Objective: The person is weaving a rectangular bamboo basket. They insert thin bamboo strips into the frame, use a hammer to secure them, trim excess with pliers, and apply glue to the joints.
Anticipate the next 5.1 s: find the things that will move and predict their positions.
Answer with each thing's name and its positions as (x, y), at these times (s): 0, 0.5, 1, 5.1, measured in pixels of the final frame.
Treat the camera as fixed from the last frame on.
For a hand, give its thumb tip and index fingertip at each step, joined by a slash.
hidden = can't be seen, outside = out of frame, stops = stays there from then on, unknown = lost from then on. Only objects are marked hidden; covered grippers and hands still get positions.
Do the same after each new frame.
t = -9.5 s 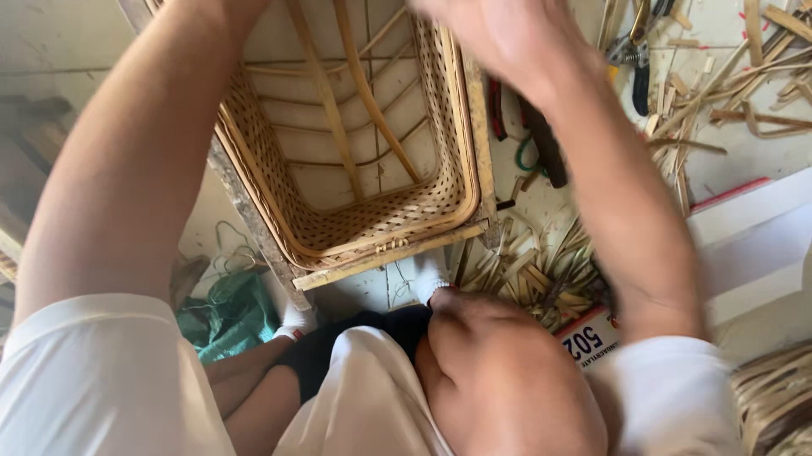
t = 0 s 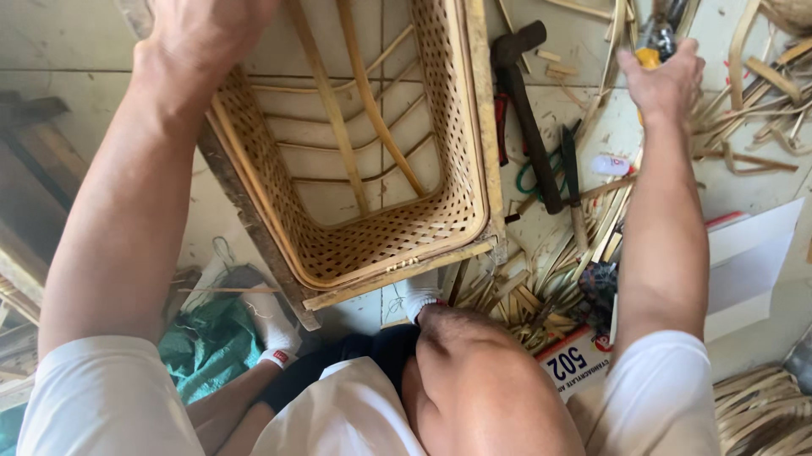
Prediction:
thin bent bamboo strip: hidden hidden outside (256, 153)
yellow and black pruning shears: (657, 44) (626, 69) stops
right hand: (619, 61)/(672, 48) outside outside (264, 161)/(267, 154)

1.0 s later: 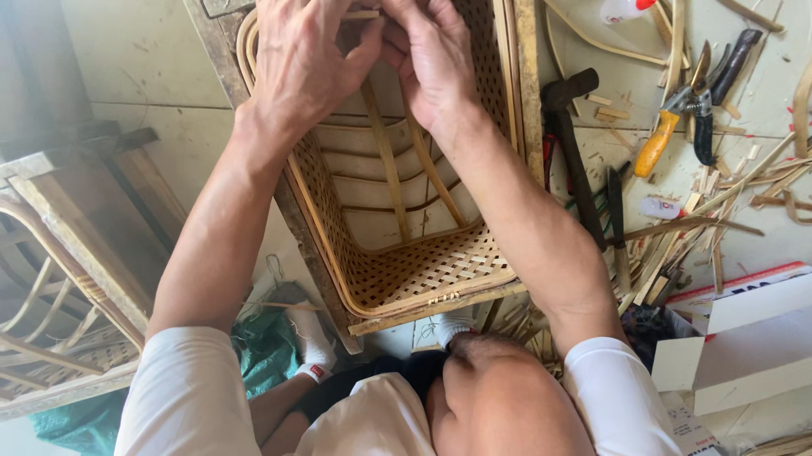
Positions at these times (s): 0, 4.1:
thin bent bamboo strip: (362, 15) (309, 188)
right hand: outside (317, 197)/(319, 188)

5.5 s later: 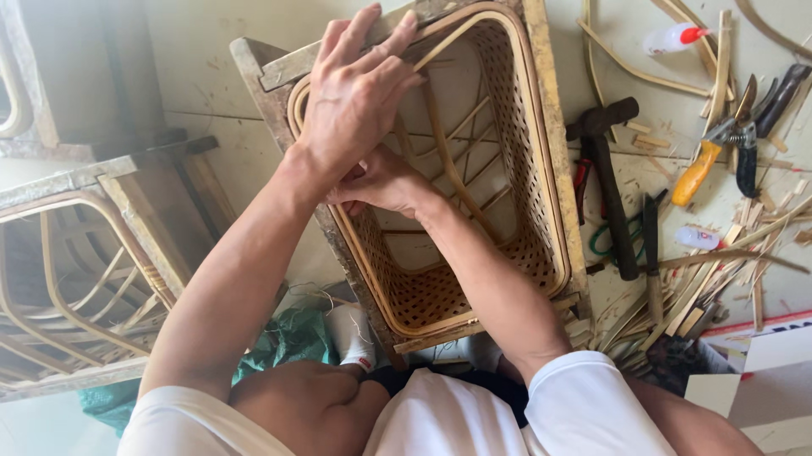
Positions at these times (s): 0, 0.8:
woven bamboo basket in wooden frame: (425, 177) (445, 158)
right hand: (323, 196)/(326, 168) (341, 192)/(335, 184)

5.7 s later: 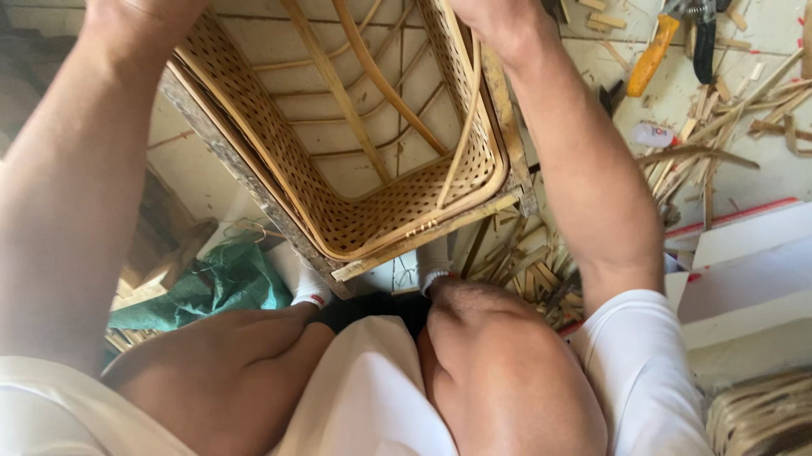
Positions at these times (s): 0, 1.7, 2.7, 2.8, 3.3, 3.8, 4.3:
woven bamboo basket in wooden frame: hidden (353, 98) (358, 85) (357, 96) (351, 91) (344, 86) (323, 85)
thin bent bamboo strip: hidden (472, 69) (461, 58) (452, 56) (388, 17) stops

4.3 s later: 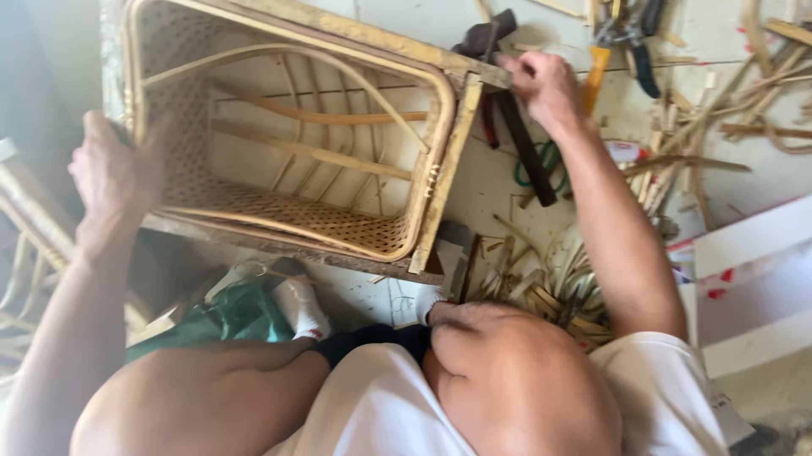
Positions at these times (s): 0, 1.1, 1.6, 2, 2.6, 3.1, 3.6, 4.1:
woven bamboo basket in wooden frame: (289, 133) (356, 166) (359, 166) (305, 165) (283, 181) (295, 181) (281, 173) (290, 167)
ball-peen hammer: (514, 114) (281, 252) (255, 266) (119, 224) (58, 192) (88, 179) (121, 169) (540, 203)
left hand: (168, 134)/(118, 142) (226, 225)/(183, 227) (222, 233)/(175, 222) (213, 206)/(114, 204) (201, 207)/(114, 193) (190, 199)/(128, 185) (177, 197)/(136, 191) (190, 204)/(136, 191)
right hand: (505, 57)/(517, 75) (316, 199)/(283, 241) (258, 227)/(250, 267) (166, 225)/(178, 200) (102, 157)/(100, 117) (141, 165)/(149, 137) (241, 165)/(224, 130) (542, 216)/(552, 192)

